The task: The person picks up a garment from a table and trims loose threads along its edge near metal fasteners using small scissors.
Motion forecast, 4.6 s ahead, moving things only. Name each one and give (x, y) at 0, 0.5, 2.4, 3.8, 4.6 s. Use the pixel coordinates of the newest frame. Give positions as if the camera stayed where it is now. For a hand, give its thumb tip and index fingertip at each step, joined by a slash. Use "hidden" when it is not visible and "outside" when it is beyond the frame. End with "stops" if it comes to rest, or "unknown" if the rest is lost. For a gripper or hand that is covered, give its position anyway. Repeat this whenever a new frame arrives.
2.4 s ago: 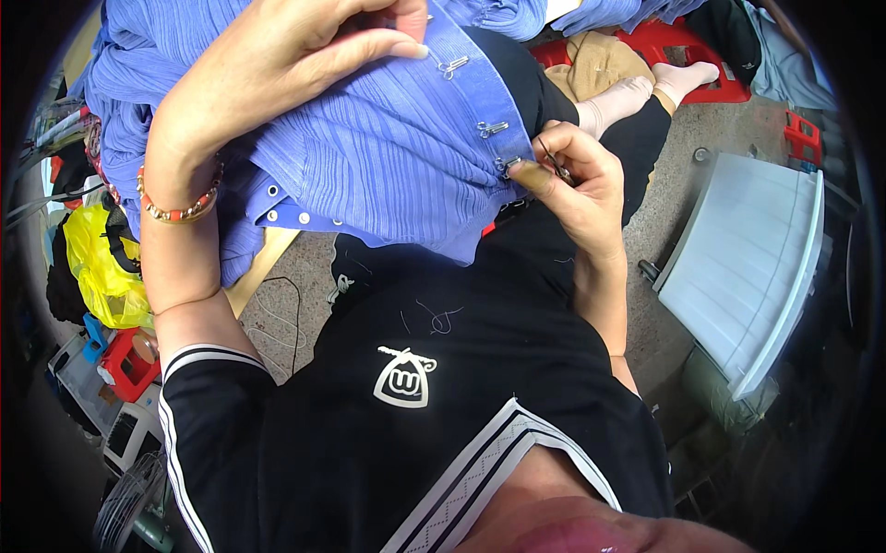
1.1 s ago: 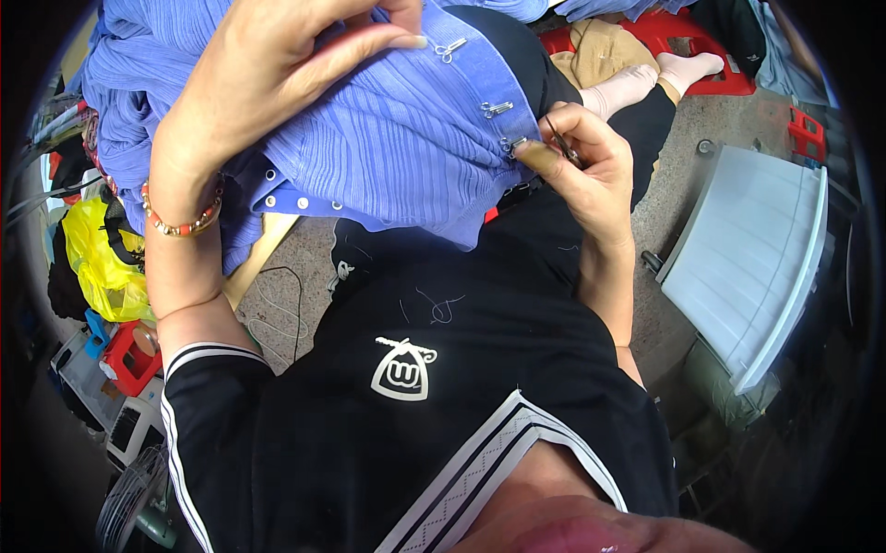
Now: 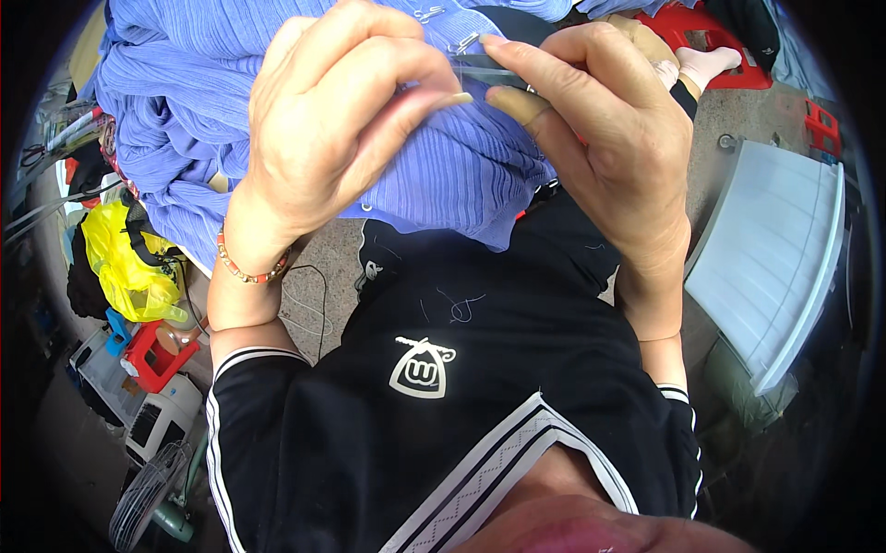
periwinkle pleated garment with metal hooks: (422, 159) (422, 97) (337, 77) (426, 178) (435, 186)
small thread snips: (505, 77) (568, 93) (541, 152) (564, 146) (568, 139)
left hand: (421, 92)/(423, 78) (416, 113)/(396, 62) (451, 144)/(492, 146) (426, 125)/(475, 110) (435, 133)/(439, 119)
right hand: (499, 108)/(483, 47) (524, 97)/(566, 92) (544, 174)/(558, 129) (534, 167)/(551, 107) (537, 176)/(545, 100)

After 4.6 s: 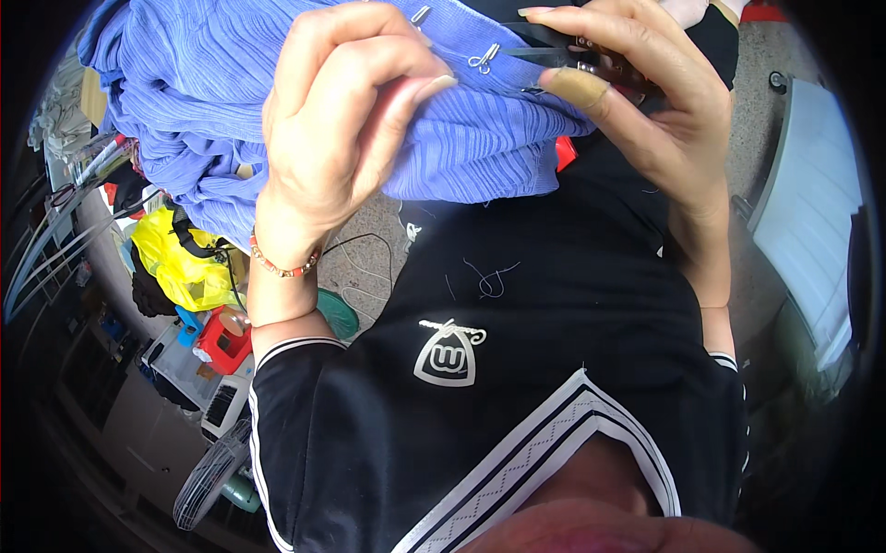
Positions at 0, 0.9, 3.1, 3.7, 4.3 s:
periwinkle pleated garment with metal hooks: (429, 131) (433, 138) (407, 139) (418, 124) (401, 128)
small thread snips: (570, 53) (575, 59) (520, 30) (535, 32) (502, 11)
left hand: (423, 76)/(419, 61) (442, 65)/(443, 46) outside outside (345, 38)/(317, 15)
right hand: (546, 102)/(529, 14) (552, 91)/(537, 10) (536, 65)/(486, 0) (548, 63)/(516, 11) (511, 51)/outside

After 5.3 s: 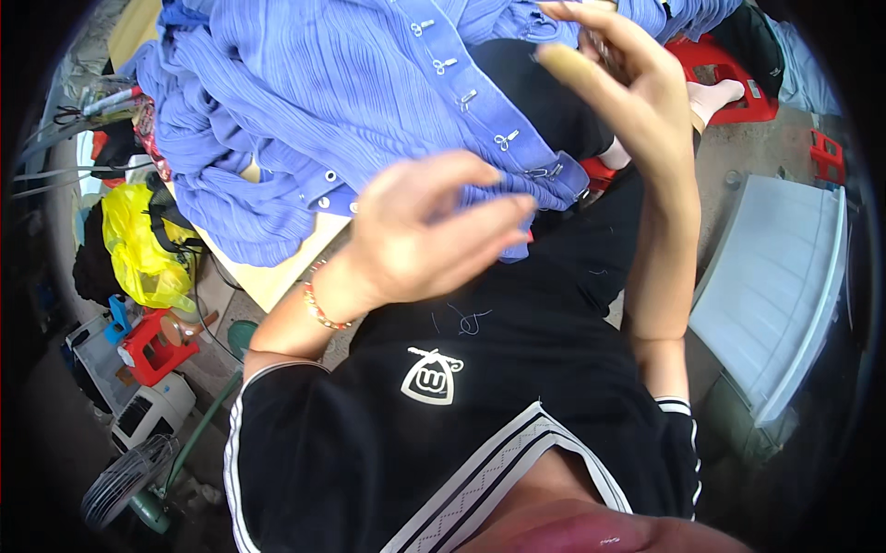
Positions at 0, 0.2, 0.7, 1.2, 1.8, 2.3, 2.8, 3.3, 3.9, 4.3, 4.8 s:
periwinkle pleated garment with metal hooks: (360, 111) (341, 97) (313, 76) (359, 71) (374, 87) (372, 72) (376, 46) (376, 42) (485, 68) (456, 21) (474, 27)
small thread snips: (598, 48) outside outside (524, 12) (643, 135) (650, 147) (605, 153) (560, 139) (650, 149) (625, 162) (597, 146)
left hand: (505, 229)/(523, 197) (504, 216)/(550, 177) (489, 227)/(523, 211) (313, 190)/(305, 162) (302, 175)/(319, 164) (405, 148)/(415, 111) (485, 116)/(490, 108) (488, 116)/(485, 108) (514, 238)/(511, 228) (533, 129)/(552, 110) (531, 108)/(535, 99)
right hand: (545, 49)/(539, 24) outside outside unknown

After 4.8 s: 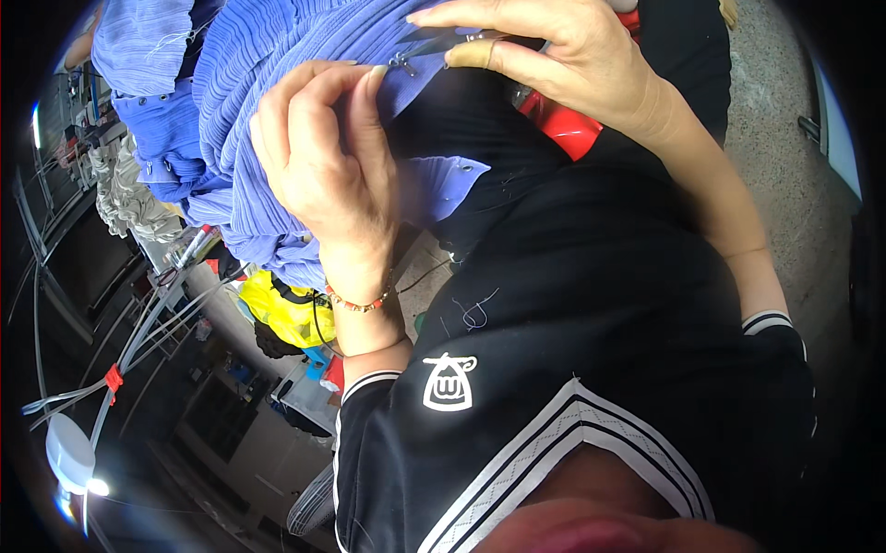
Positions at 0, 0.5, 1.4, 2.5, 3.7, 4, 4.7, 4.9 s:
periwinkle pleated garment with metal hooks: (305, 48) (311, 49) (285, 98) (291, 77) (270, 132) (264, 132) (275, 129) (287, 127)
small thread snips: (464, 39) (457, 38) (483, 43) (454, 54) (443, 82) (428, 91) (398, 111) (441, 76)
left hand: (374, 74)/(358, 71) (369, 73)/(349, 73) (382, 114)/(353, 88) (366, 109)/(342, 105) (365, 122)/(355, 112) (376, 124)/(359, 121) (386, 130)/(370, 131) (428, 172)/(397, 172)
right hand: (464, 57)/(428, 11) (434, 55)/(407, 20) (475, 80)/(436, 25) (457, 77)/(420, 39) (450, 107)/(401, 57) (440, 111)/(386, 66) (424, 115)/(379, 76) (435, 95)/(394, 57)

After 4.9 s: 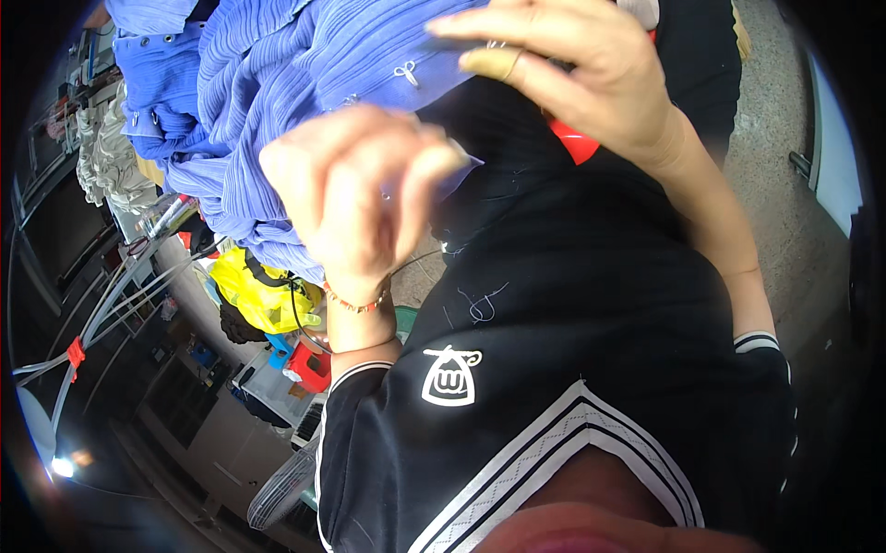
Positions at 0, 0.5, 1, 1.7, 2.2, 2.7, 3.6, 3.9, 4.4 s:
periwinkle pleated garment with metal hooks: (312, 69) (321, 11) (321, 22) (318, 27) (350, 43) (311, 15) (332, 11) stops
small thread snips: (491, 46) (614, 24) (525, 37) (523, 43) (624, 20) (634, 24) (574, 36) (555, 39) (547, 44)
left hand: (453, 145)/(425, 137) (430, 63)/(430, 27) (438, 65)/(426, 54) (434, 60)/(418, 50) (545, 179)/(521, 153) (480, 39)/(472, 24) (478, 48)/(466, 37) stops
right hand: (480, 64)/(448, 17) (558, 30)/outside (522, 58)/outside (521, 63)/(495, 11) (555, 14)/outside (576, 15)/outside (560, 57)/outside (557, 57)/(544, 5) (554, 57)/(543, 15)

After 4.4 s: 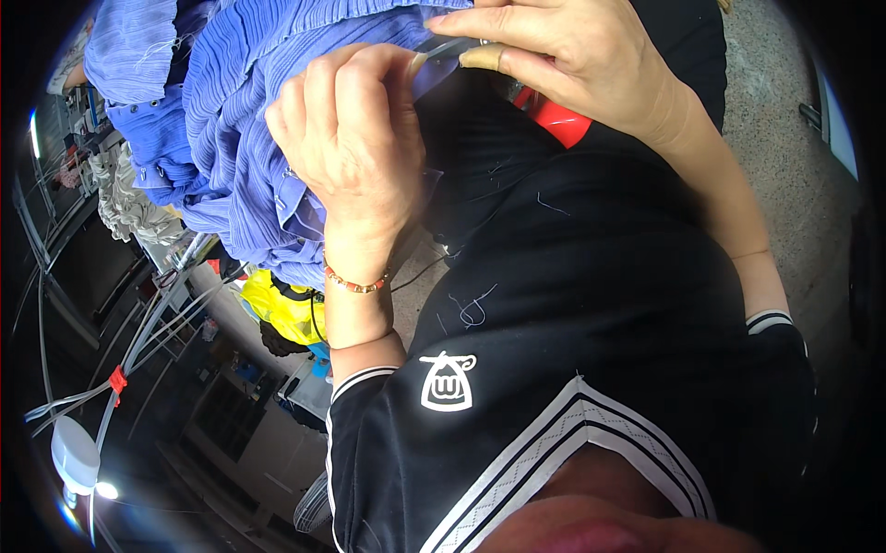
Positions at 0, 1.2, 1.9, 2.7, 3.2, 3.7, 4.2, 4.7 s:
periwinkle pleated garment with metal hooks: (270, 76) (301, 77) (277, 81) (320, 85) (289, 127) (228, 144) (222, 154) (223, 156)
small thread snips: (471, 44) (542, 10) (476, 45) hidden hidden outside (418, 19) (384, 53)
left hand: (412, 61)/(401, 56) (418, 81)/(393, 33) (364, 98)/(353, 90) (274, 110)/(262, 94) (284, 147)/(255, 150) (328, 104)/(301, 83) (323, 88)/(303, 88) (340, 88)/(315, 91)
right hand: (482, 56)/(458, 16) (485, 30)/outside (472, 68)/(429, 17) outside outside outside (395, 55)/outside (400, 68)/(344, 25)

